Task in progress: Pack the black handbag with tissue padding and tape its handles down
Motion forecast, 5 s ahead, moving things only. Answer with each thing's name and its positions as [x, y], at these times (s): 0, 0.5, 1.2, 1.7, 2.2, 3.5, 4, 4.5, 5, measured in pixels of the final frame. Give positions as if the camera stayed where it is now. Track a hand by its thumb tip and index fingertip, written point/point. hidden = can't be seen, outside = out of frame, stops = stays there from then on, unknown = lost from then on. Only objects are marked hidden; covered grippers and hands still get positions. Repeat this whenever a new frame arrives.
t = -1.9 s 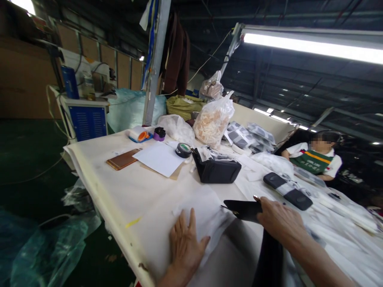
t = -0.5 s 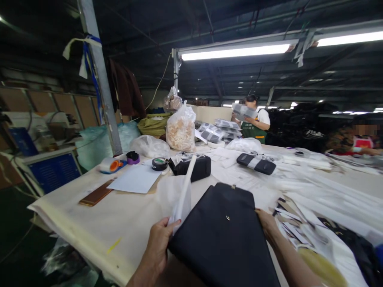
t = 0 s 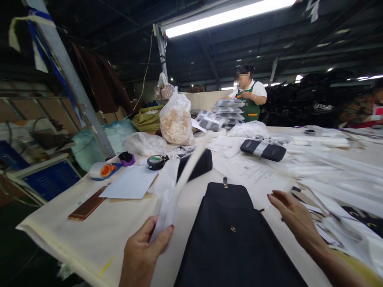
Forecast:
white tissue sheet: [166, 195] [222, 207] [239, 222] [238, 234] [228, 226] [233, 236] [236, 238] [234, 243] [235, 238]
white foam strip: [186, 175] [276, 206] [297, 204] [282, 188] [241, 173] [265, 207] [262, 206] [244, 210] [244, 203]
left hand: [175, 227]/[172, 223] [217, 244]/[220, 248] [208, 216]/[208, 196] [235, 200]/[232, 192] [215, 205]/[213, 195] [203, 218]/[201, 199] [214, 214]/[218, 219] [226, 221]/[226, 212] [225, 226]/[221, 208]
right hand: [266, 196]/[267, 194] [262, 205]/[256, 209] [269, 203]/[280, 215] [261, 195]/[275, 207] [232, 183]/[245, 183] [256, 215]/[257, 209] [260, 220]/[258, 213] [253, 219]/[248, 220] [253, 227]/[249, 216]

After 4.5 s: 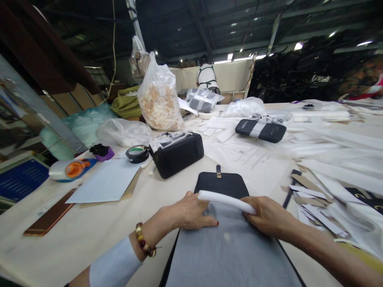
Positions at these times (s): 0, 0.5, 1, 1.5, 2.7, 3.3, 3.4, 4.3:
white tissue sheet: [227, 249] [228, 243] [226, 228] [227, 232] hidden [226, 223] [228, 220] [230, 231]
white foam strip: [239, 205] [239, 197] [238, 197] [236, 196] [217, 193] [217, 194] [215, 195] [224, 202]
left hand: [218, 224]/[217, 210] [216, 230]/[213, 204] [209, 227]/[211, 211] [220, 227]/[229, 204] unknown
right hand: [250, 215]/[243, 217] [250, 228]/[245, 212] [249, 222]/[252, 213] [240, 215]/[254, 213] [224, 195]/[229, 202] [224, 194]/[219, 196] [224, 194]/[219, 197] [255, 211]/[241, 213]

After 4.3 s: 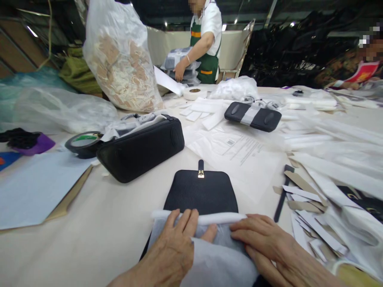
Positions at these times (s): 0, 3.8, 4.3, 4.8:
white foam strip: [203, 218] [202, 226] stops
left hand: [198, 251]/[211, 228] [194, 243]/[222, 226] [203, 247]/[223, 227] [200, 244]/[221, 224]
right hand: [248, 246]/[226, 246] [254, 222]/[259, 217] [250, 230]/[244, 229] [243, 231]/[235, 226]

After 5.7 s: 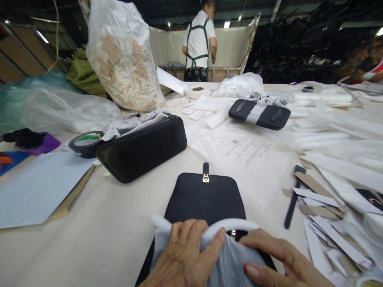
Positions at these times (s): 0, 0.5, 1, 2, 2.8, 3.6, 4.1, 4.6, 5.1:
black flap handbag with gold clasp: [206, 241] [206, 241] [206, 241] [206, 241] [210, 252] outside hidden hidden hidden
white tissue sheet: [215, 261] [215, 261] [215, 261] [215, 261] [215, 261] [215, 261] [215, 261] outside outside
white foam strip: [205, 234] [204, 234] [205, 234] [206, 236] [214, 234] [157, 219] stops
left hand: [208, 254]/[224, 229] [210, 258]/[224, 231] [208, 257]/[223, 231] [205, 258]/[220, 231] outside/[220, 232] outside unknown
right hand: [242, 264]/[235, 257] [239, 268]/[233, 248] [237, 262]/[254, 265] [237, 236]/[238, 249] [200, 173]/[215, 179] outside outside outside outside

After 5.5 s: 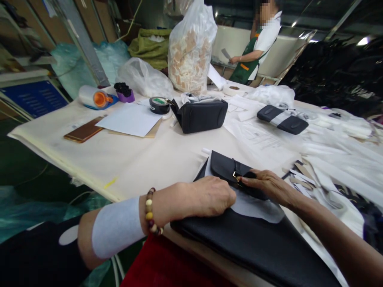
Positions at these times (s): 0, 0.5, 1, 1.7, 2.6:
black flap handbag with gold clasp: [245, 227] [249, 226] [245, 221] [248, 227] [232, 212]
left hand: [220, 203]/[220, 211] [220, 202]/[222, 211] [235, 215]/[230, 221] outside/[240, 235] [243, 201]/[244, 190]
right hand: [240, 178]/[247, 188] [236, 184]/[241, 195] [238, 183]/[237, 194] [242, 176]/[245, 191] [244, 201]/[238, 199]

